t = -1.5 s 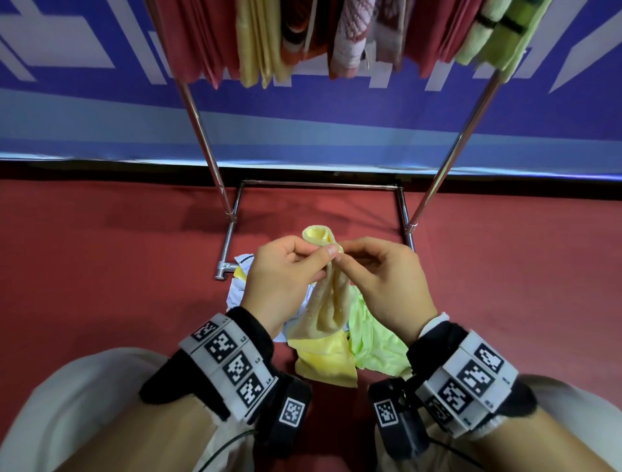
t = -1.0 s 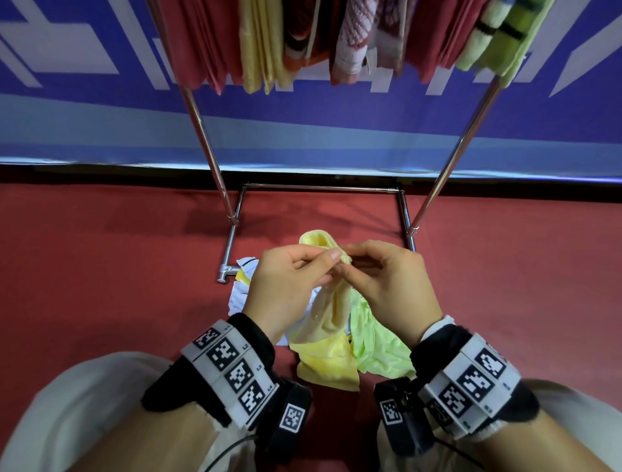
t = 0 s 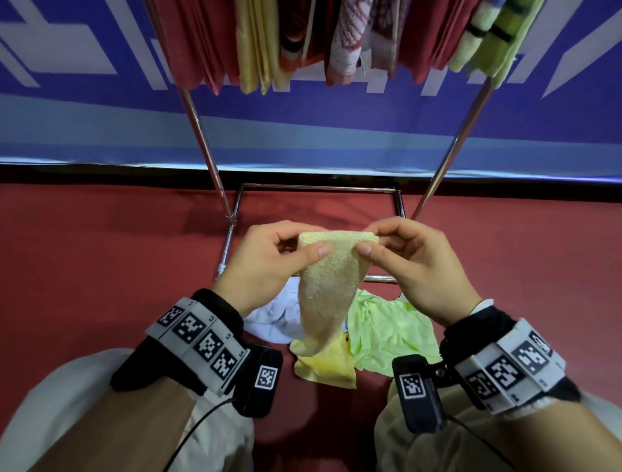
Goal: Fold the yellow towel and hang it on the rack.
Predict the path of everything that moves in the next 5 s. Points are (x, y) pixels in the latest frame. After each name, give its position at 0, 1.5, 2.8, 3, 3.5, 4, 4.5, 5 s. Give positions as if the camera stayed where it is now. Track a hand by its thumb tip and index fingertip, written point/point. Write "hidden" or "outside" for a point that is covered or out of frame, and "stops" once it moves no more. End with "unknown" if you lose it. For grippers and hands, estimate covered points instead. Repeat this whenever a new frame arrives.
pale yellow towel: (328, 297) outside (338, 287) (352, 269) (353, 258) (337, 266) (338, 275) (352, 261)

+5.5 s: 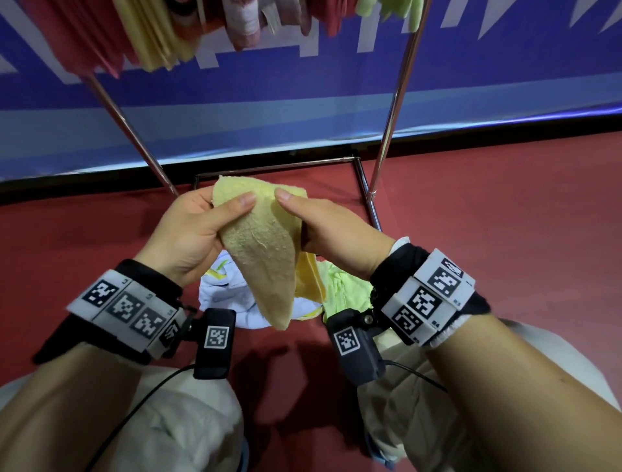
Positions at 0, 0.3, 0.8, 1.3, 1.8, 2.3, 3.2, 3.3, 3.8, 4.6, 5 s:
pale yellow towel: (264, 243) (264, 260) (279, 236) (261, 253) (276, 236) (270, 244) (260, 257) (254, 249) (248, 253) (271, 245) (269, 239)
left hand: (252, 200)/(264, 194) (255, 206)/(271, 207) (247, 193)/(252, 200) (241, 189)/(249, 195) (243, 194)/(239, 201) (275, 247)/(269, 184) (274, 225)/(271, 218) (265, 219)/(263, 209) (222, 174)/(234, 178) (275, 230)/(279, 229) (253, 204)/(274, 201)
right hand: (275, 195)/(257, 225) (264, 221)/(250, 221) (276, 209)/(269, 225) (271, 210)/(268, 218) (279, 191)/(276, 216) (287, 185)/(265, 203) (308, 168)/(286, 200) (284, 186)/(263, 208) (257, 289)/(257, 279) (274, 171)/(278, 214) (306, 162)/(261, 188)

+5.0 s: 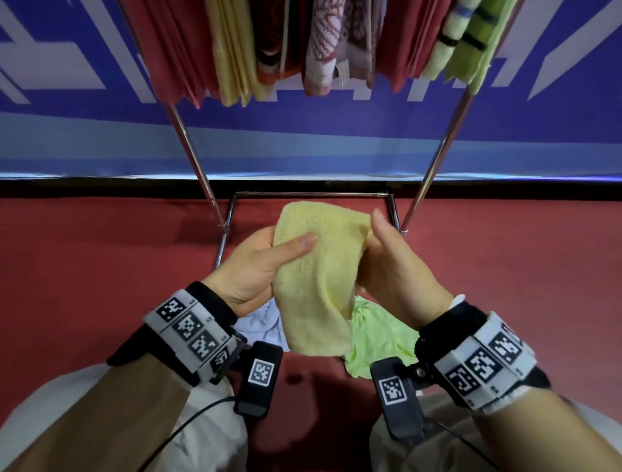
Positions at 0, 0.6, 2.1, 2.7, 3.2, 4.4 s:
pale yellow towel: (319, 274) (320, 270) (346, 224) hidden hidden hidden
left hand: (309, 239)/(326, 238) (319, 257)/(310, 235) (313, 282)/(316, 256) (252, 195)/(267, 178) unknown
right hand: (368, 208)/(317, 224) (361, 212)/(320, 221) (439, 155)/(349, 167) unknown

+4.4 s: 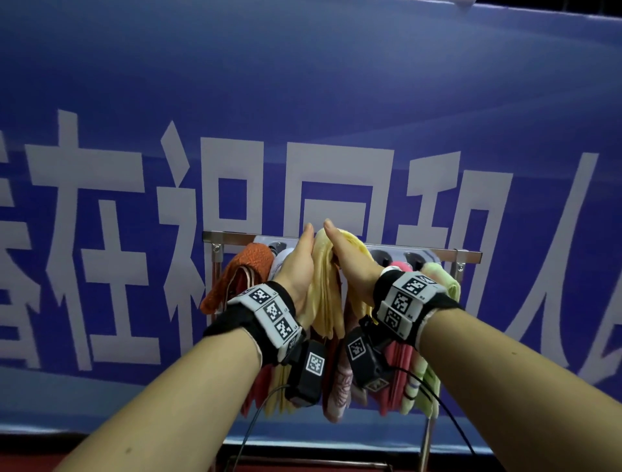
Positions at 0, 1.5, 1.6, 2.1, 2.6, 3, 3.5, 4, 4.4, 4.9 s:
pale yellow towel: (328, 277) (316, 268) (317, 267) (318, 269) (318, 276) (327, 270) (334, 290) (331, 289) stops
left hand: (315, 225)/(345, 248) (296, 295)/(303, 280) (295, 296)/(301, 287) (311, 301)/(308, 291) (315, 293)/(319, 324) (332, 259)/(334, 260) (324, 263)/(337, 274) (311, 288)/(339, 296) (307, 288)/(333, 298) (308, 295)/(329, 307)
right hand: (328, 225)/(308, 249) (324, 237)/(307, 259) (327, 240)/(313, 264) (324, 241)/(308, 263) (334, 252)/(312, 269) (339, 244)/(314, 262) (383, 265)/(356, 284) (357, 284)/(328, 292) (343, 273)/(318, 289) (339, 292)/(320, 298)

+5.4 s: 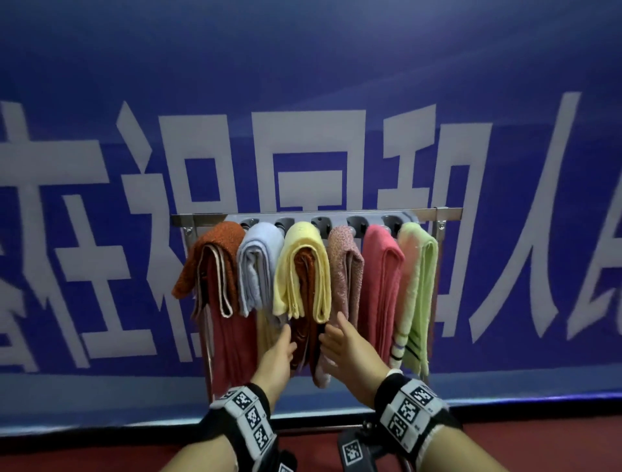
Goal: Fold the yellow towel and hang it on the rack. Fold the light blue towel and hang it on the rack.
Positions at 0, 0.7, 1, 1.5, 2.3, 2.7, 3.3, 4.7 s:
left hand: (288, 323)/(291, 331) outside outside outside outside outside outside/(322, 468) outside
right hand: (334, 312)/(322, 324) outside outside outside outside outside outside outside

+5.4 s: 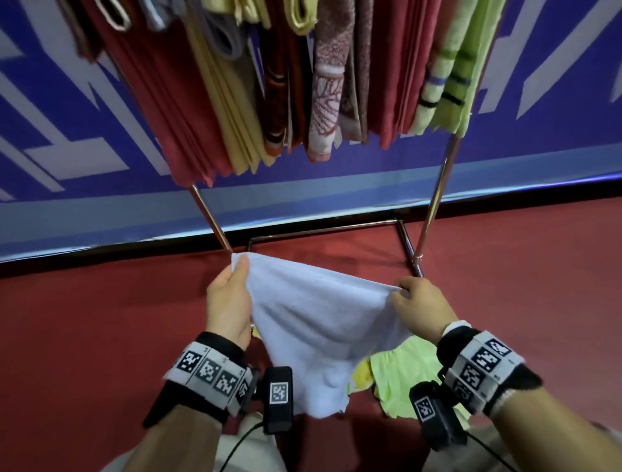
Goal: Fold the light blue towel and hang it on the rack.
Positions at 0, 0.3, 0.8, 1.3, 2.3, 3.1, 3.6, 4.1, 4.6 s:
light blue towel: (316, 326) (316, 325) (321, 325) (338, 328) (331, 348) (332, 342) (334, 326) (343, 312) (330, 323)
left hand: (246, 257)/(258, 258) (228, 262)/(240, 265) (271, 261)/(280, 267) (287, 272)/(301, 276) (334, 288)/(330, 293) (310, 272)/(318, 276) (312, 298)/(312, 311) (312, 288)/(305, 285) (290, 257)/(284, 249)
right hand: (396, 294)/(405, 305) (393, 267)/(406, 292) (363, 261)/(365, 277) (372, 265)/(364, 276) (336, 292)/(326, 292) (336, 296)/(332, 291) (359, 274)/(357, 273) (389, 249)/(386, 251) (407, 246)/(402, 250)

